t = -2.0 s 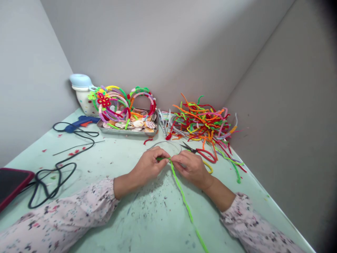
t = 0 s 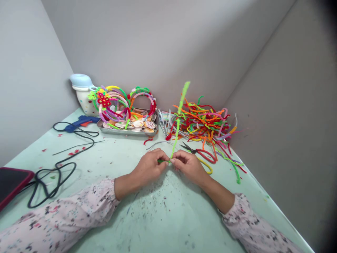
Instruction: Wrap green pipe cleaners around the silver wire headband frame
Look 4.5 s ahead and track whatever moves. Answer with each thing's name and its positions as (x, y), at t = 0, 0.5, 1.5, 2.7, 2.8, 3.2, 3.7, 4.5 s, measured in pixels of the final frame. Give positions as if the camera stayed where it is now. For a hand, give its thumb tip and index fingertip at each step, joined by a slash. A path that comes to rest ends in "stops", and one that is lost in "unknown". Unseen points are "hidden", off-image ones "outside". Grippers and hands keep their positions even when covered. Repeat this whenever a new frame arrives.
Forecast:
lime green pipe cleaner: (178, 123) (172, 134) (172, 136) (170, 134) (172, 131) (169, 137) (171, 138) (169, 140)

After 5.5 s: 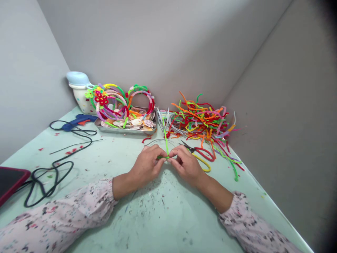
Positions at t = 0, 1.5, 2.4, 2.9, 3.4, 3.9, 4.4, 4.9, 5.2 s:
lime green pipe cleaner: (166, 141) (165, 140) (165, 141) (166, 139) (166, 139) (169, 142) (179, 144) (170, 138) (165, 150)
silver wire headband frame: (163, 141) (163, 140) (165, 139) (178, 146) (181, 143) (190, 153) (197, 152) (209, 152) (206, 156)
left hand: (165, 159)/(167, 159) (164, 160)/(167, 161) (165, 160)/(168, 161) (165, 156)/(167, 155) (165, 156)/(168, 153) (170, 167)/(176, 165) (172, 167)/(179, 166) (171, 176)/(186, 176) (172, 174)/(184, 173)
right hand: (170, 160)/(169, 157) (170, 161)/(170, 161) (171, 159)/(170, 162) (180, 156)/(180, 148) (172, 160)/(170, 147) (169, 164)/(168, 146) (179, 152)/(174, 142) (174, 166)/(172, 152) (173, 169)/(164, 156)

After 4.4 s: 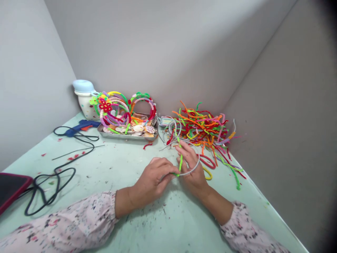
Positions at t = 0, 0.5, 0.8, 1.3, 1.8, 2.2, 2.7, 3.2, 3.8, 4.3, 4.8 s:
lime green pipe cleaner: (181, 151) (172, 145) (167, 158) (178, 158) (175, 150) (201, 178) (189, 187) (187, 194) (185, 196) (181, 195) (185, 196)
silver wire headband frame: (198, 160) (211, 161) (207, 165) (188, 141) (180, 139) (182, 140) (180, 154) (178, 160) (177, 160) (177, 161) (175, 157)
left hand: (174, 174)/(181, 174) (173, 185)/(188, 185) (174, 182)/(186, 182) (165, 162)/(171, 159) (164, 153)/(164, 148) (165, 153)/(165, 150) (167, 158)/(169, 158) (171, 164)/(173, 165) stops
right hand: (180, 160)/(175, 149) (176, 174)/(174, 160) (175, 177)/(166, 164) (184, 161)/(179, 157) (172, 171)/(169, 159) (178, 167)/(189, 150) (179, 165)/(177, 163) (178, 164)/(175, 163) (177, 165)/(176, 163) stops

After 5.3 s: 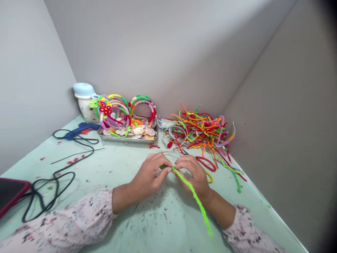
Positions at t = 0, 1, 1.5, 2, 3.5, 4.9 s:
lime green pipe cleaner: (193, 191) (220, 184) (209, 151) (188, 135) (187, 135) (176, 142)
left hand: (170, 169)/(173, 170) (167, 168)/(171, 169) (167, 167)/(169, 168) (168, 169)/(170, 170) (168, 172)/(168, 172) (169, 174)/(168, 174)

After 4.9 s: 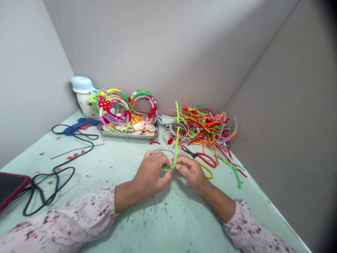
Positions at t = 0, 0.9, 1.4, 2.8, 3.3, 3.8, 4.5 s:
lime green pipe cleaner: (177, 137) (172, 139) (172, 142) (169, 144) (165, 147) (163, 149) (162, 149)

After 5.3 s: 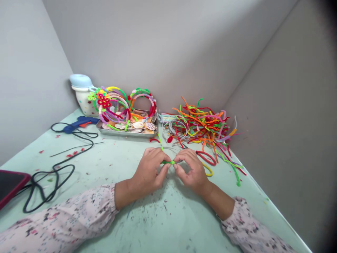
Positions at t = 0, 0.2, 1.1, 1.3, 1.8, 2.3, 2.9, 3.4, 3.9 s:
lime green pipe cleaner: (162, 148) (162, 148) (162, 148) (163, 148) (171, 164) (172, 162) (172, 165) (171, 163) (170, 162)

